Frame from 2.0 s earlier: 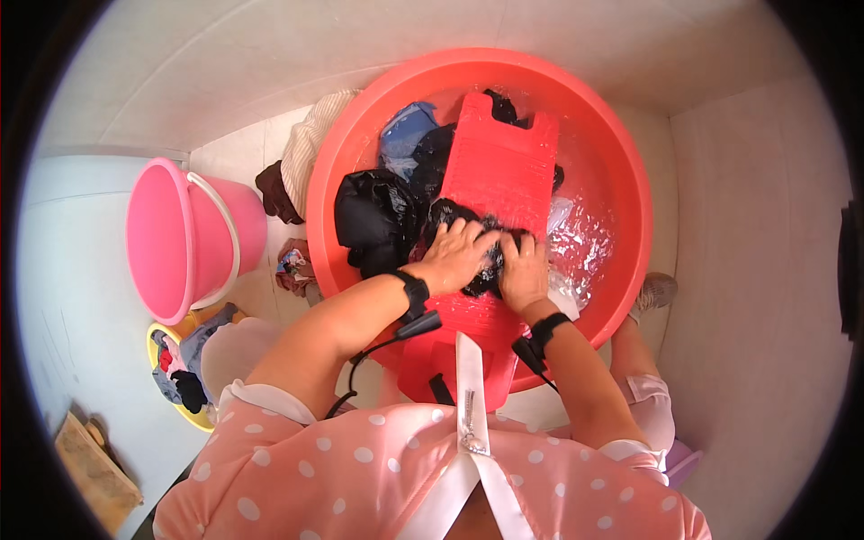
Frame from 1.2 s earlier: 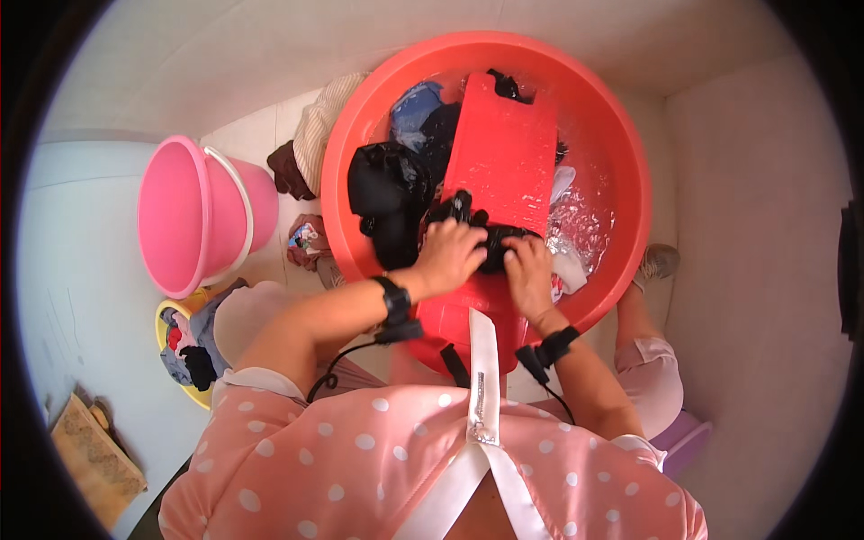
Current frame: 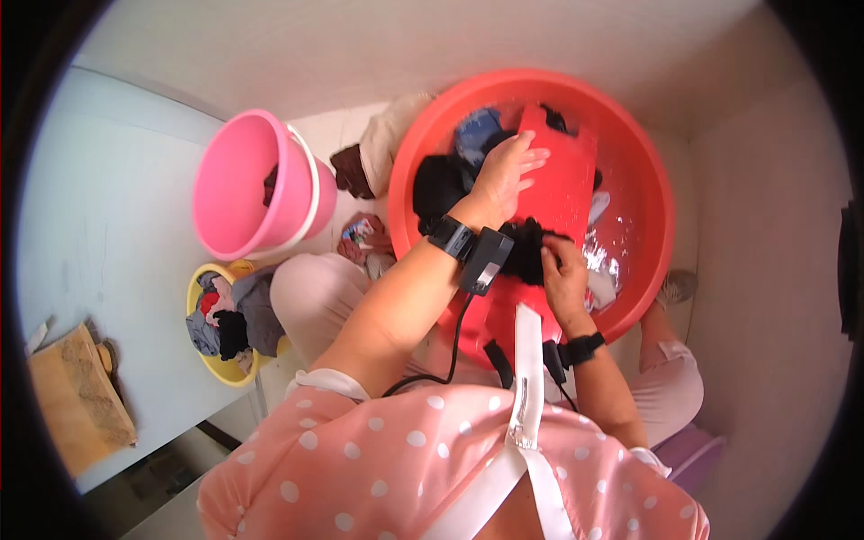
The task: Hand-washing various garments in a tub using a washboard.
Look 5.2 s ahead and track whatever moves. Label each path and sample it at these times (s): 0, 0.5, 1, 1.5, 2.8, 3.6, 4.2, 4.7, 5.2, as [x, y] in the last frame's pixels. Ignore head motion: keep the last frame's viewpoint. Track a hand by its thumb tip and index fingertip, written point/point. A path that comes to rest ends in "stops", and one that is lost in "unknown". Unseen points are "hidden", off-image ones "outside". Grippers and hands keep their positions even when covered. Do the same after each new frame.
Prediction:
black garment: [529, 250] [539, 317] [539, 317] [539, 317] [539, 317] [539, 317] [539, 317] [540, 253] [531, 242]
left hand: [526, 133]/[534, 140] outside outside outside [691, 253]/[700, 229] [484, 71]/[539, 75] [506, 109]/[523, 120] [532, 217]/[522, 204] [531, 227]/[534, 215]
right hand: [541, 256]/[544, 241] [464, 298]/[448, 253] [459, 386]/[438, 333] [435, 399]/[418, 345] [479, 368]/[457, 356] [478, 314]/[455, 291] [486, 284]/[470, 273] [559, 243]/[570, 229] [540, 230]/[542, 221]

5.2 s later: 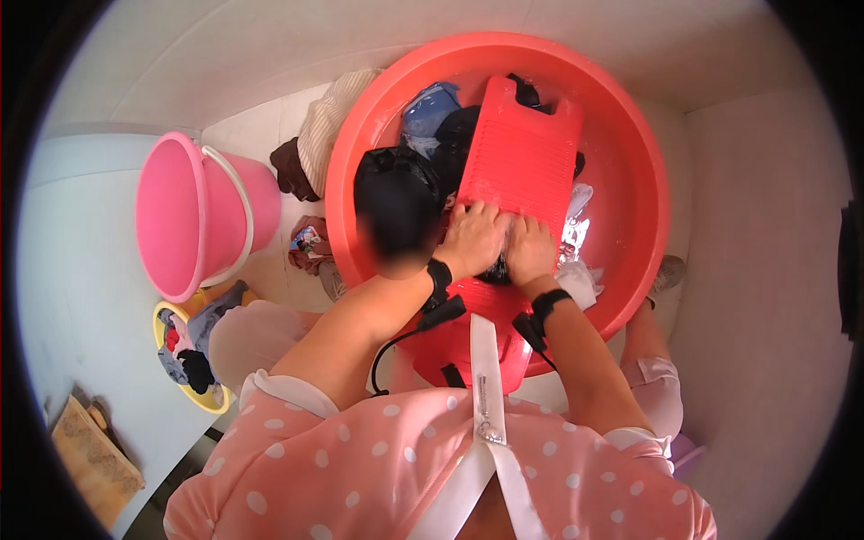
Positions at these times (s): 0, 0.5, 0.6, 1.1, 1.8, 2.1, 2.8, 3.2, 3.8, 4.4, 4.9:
black garment: [497, 259] [488, 284] [498, 261] [488, 280] [583, 233] [576, 226] [581, 215] [591, 239] [514, 266] [509, 251] [504, 283]
left hand: [498, 235]/[502, 220] [488, 269]/[492, 250] [498, 238]/[500, 222] [489, 256]/[491, 240] [481, 287]/[471, 233] [481, 287]/[473, 232] [479, 286]/[470, 232] [482, 284]/[471, 232] [503, 217]/[500, 205] [504, 243]/[510, 220] [483, 314]/[489, 292]
right hand: [510, 236]/[511, 225] [497, 266]/[504, 258] [508, 235]/[514, 230] [502, 255]/[508, 252] [586, 258]/[612, 251] [565, 260]/[580, 244] [578, 257]/[581, 245] [603, 254]/[601, 232] [544, 273]/[540, 251] [521, 236]/[525, 219] [490, 309]/[493, 292]

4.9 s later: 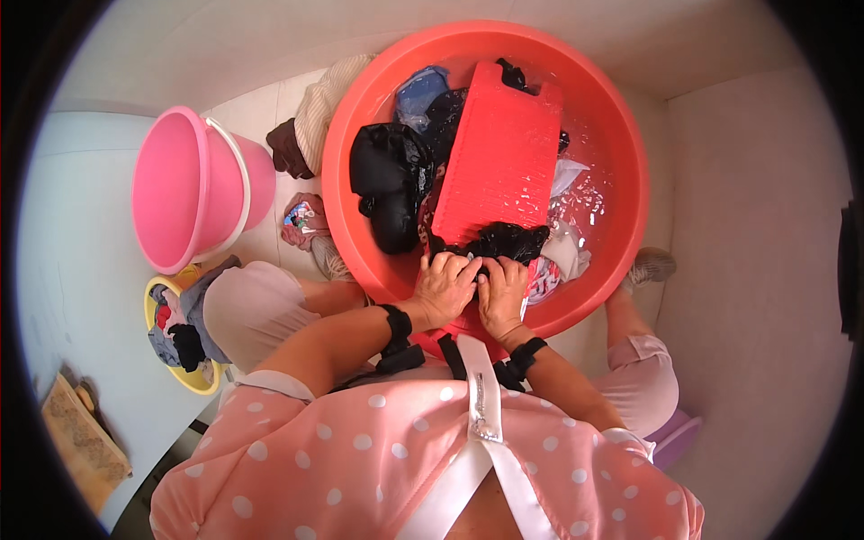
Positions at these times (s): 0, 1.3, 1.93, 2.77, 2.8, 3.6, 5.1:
black garment: [494, 247] [477, 278] [258, 166] hidden hidden hidden hidden
left hand: [473, 281]/[480, 259] [480, 262]/[473, 249] [229, 171]/[246, 153] [444, 225]/[442, 231] [442, 224]/[440, 230] [432, 227]/[422, 240] [421, 216]/[408, 231]
right hand: [481, 276]/[483, 259] [484, 250]/[490, 249] [500, 236]/[509, 221] [553, 261]/[573, 241] [549, 261]/[569, 241] [565, 195]/[568, 192] [617, 341]/[615, 342]

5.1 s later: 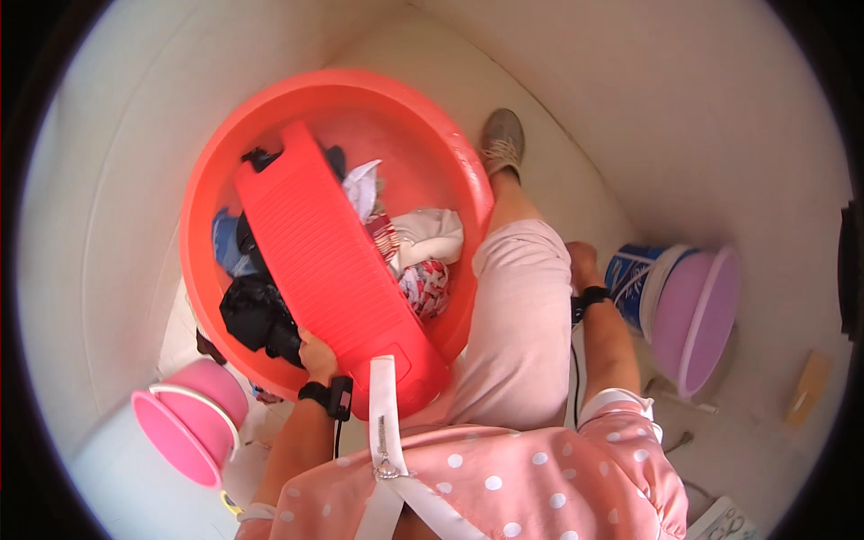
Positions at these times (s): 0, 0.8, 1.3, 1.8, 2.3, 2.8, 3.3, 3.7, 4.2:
white garment: [362, 188] [362, 188] [362, 188] [371, 189] [392, 220] [327, 199] [298, 178] [367, 172] [386, 163]
red plastic washboard: [331, 270] [331, 267] [326, 271] [327, 267] [310, 274] [320, 274] [330, 265] [328, 263] [330, 255]
left hand: [298, 327]/[312, 336] [289, 328]/[299, 335] [295, 327]/[310, 334] [301, 322]/[319, 336] [288, 333]/[309, 340] [295, 324]/[317, 333] [308, 321]/[329, 328] stops
right hand: [563, 246]/[562, 249] [554, 313]/[565, 312] [556, 150]/[556, 142] [372, 217]/[367, 200] [442, 220]/[451, 214] [352, 54]/[367, 61] [359, 91]/[371, 109] [409, 199]/[419, 177] [410, 202]/[408, 191]

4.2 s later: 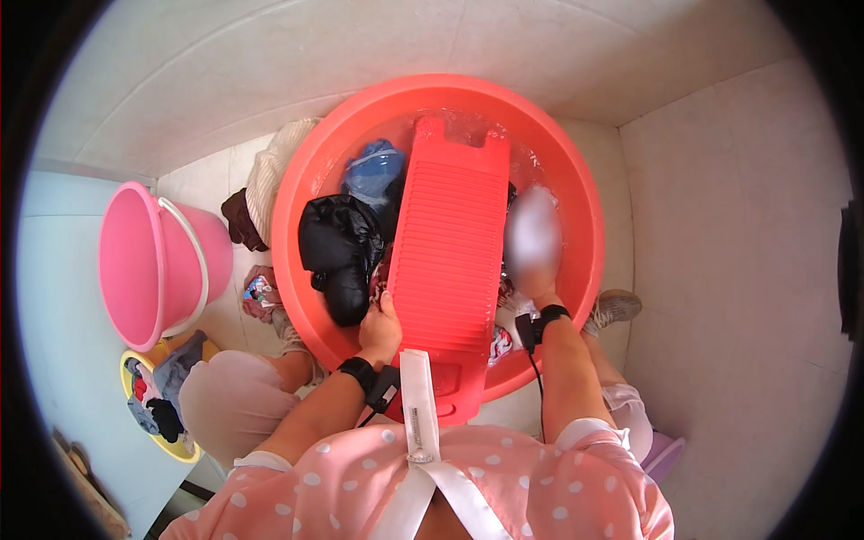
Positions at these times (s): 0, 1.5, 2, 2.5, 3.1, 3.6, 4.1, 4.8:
white garment: [535, 229] [535, 248] [453, 265] [444, 265] [448, 278] [435, 291] [443, 290] [444, 286]
red plastic washboard: [447, 259] [441, 269] [439, 277] stops
left hand: [383, 293]/[380, 307] [382, 291]/[379, 298] [388, 237]/[386, 236] [440, 307]/[442, 274] [432, 269]/[426, 241] [428, 281]/[430, 258] [418, 290]/[419, 266] [415, 291]/[417, 265]
right hand: [525, 270]/[527, 260] [560, 252]/[551, 245] [484, 276]/[481, 266] [452, 292]/[458, 270] [442, 281]/[442, 268] [443, 281]/[444, 271] [479, 297]/[468, 283] [521, 299]/[510, 306]

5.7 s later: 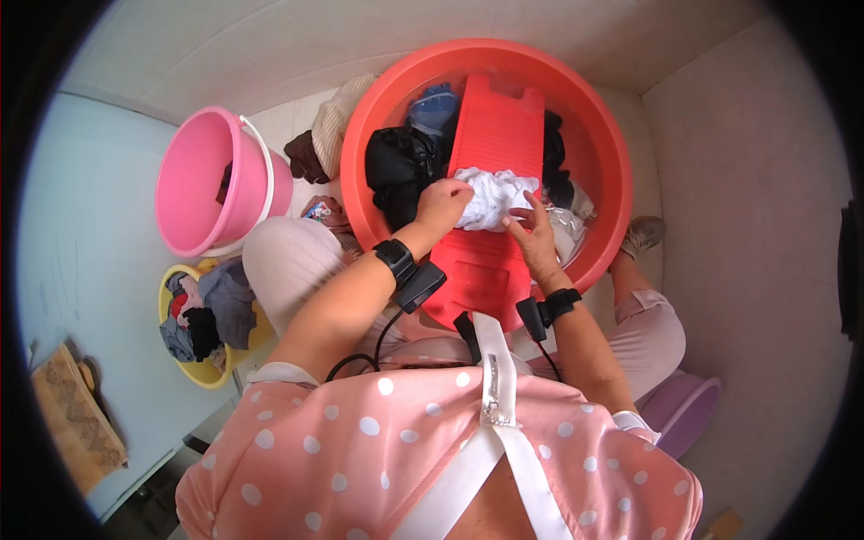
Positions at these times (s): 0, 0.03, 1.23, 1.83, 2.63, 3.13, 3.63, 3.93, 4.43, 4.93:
white garment: [493, 198] [493, 198] [494, 202] [510, 203] [514, 207] [511, 207] [486, 201] [491, 201] [480, 222] [475, 228]
left hand: [471, 196]/[468, 195] [475, 198]/[473, 200] [490, 236]/[489, 235] [490, 233]/[488, 233] [475, 234]/[471, 240] [479, 239]/[475, 247] [445, 192]/[432, 186] [454, 169]/[439, 168] [479, 241]/[480, 223] [475, 250]/[476, 235]
right hand: [503, 224]/[524, 196] [500, 225]/[523, 195] [524, 231]/[522, 222] [636, 233]/[634, 232] [560, 343]/[557, 348] [563, 381]/[576, 387] [678, 318]/[681, 311] [593, 187]/[590, 177] [488, 236]/[489, 225] [487, 244]/[486, 230]

